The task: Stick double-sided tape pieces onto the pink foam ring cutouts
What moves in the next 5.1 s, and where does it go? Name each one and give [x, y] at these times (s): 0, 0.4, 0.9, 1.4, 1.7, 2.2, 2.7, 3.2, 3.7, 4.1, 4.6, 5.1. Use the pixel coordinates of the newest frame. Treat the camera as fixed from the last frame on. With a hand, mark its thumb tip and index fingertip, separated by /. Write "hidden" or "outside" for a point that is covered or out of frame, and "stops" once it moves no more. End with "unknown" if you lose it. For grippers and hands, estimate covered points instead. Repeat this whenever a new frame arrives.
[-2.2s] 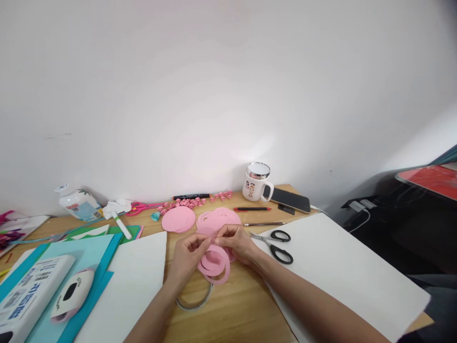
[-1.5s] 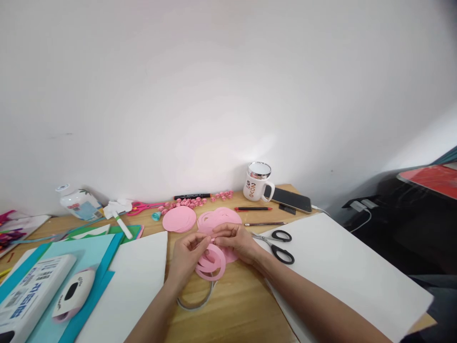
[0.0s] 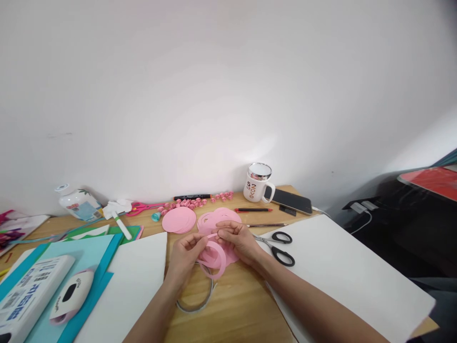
pink paper spiral cutout: [213, 253] [213, 253] [214, 249] [212, 253] [211, 252] [212, 252] [217, 255] [219, 258] [224, 271] [219, 262] [218, 256] [215, 256]
left hand: [211, 238]/[210, 241] [210, 237]/[211, 238] [209, 236]/[211, 234] [210, 240]/[207, 238] [208, 240]/[207, 238] [218, 246]/[217, 242] [212, 251]/[224, 247] [221, 250]/[225, 268] [219, 248]/[220, 262] [214, 241]/[218, 243] [213, 239]/[216, 243] [210, 237]/[210, 246]
right hand: [220, 234]/[218, 227] [220, 235]/[221, 230] [221, 232]/[223, 230] [223, 229]/[225, 226] [220, 233]/[224, 227] [217, 241]/[225, 237] [213, 250]/[225, 242] [210, 264]/[219, 239] [209, 269]/[217, 244] [217, 245]/[209, 240] [222, 231]/[223, 230] [222, 231]/[225, 228]

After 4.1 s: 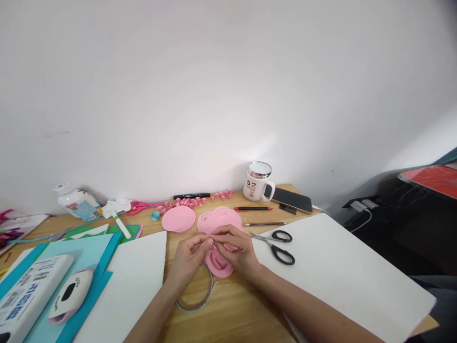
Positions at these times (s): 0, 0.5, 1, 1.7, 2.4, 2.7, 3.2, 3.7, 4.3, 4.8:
pink paper spiral cutout: [218, 261] [217, 255] [215, 255] [213, 254] [210, 252] [209, 253] [209, 252] stops
left hand: [214, 240]/[218, 242] [212, 238]/[216, 242] [209, 236]/[210, 245] [209, 235]/[209, 244] [208, 235]/[208, 245] [208, 234]/[208, 244] [207, 235]/[210, 240] [208, 234]/[209, 242] stops
right hand: [216, 244]/[209, 239] [221, 230]/[222, 229] [222, 230]/[225, 227] [221, 231]/[223, 230] [221, 231]/[223, 227] [220, 231]/[222, 229] [222, 229]/[220, 226] [222, 230]/[224, 223] stops

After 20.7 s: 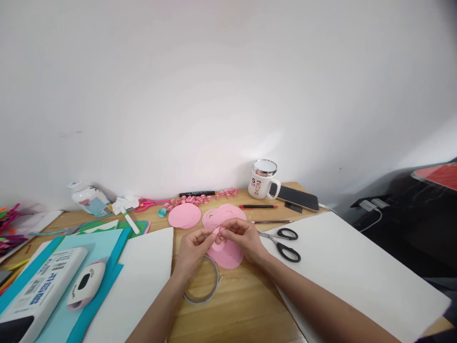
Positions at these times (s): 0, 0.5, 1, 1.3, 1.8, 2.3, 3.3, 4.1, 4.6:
left hand: [219, 234]/[222, 233] [219, 234]/[221, 230] [221, 236]/[224, 233] [222, 237]/[225, 238] [219, 235]/[218, 234] [215, 232]/[212, 229] [221, 242]/[220, 240] [216, 233]/[219, 235] [216, 233]/[215, 228]
right hand: [223, 233]/[222, 229] [223, 231]/[219, 227] [221, 242]/[225, 233] [221, 248]/[226, 238] [217, 251]/[219, 232] [220, 236]/[222, 227] [221, 236]/[225, 231] [218, 249]/[215, 245] [219, 240]/[216, 243]

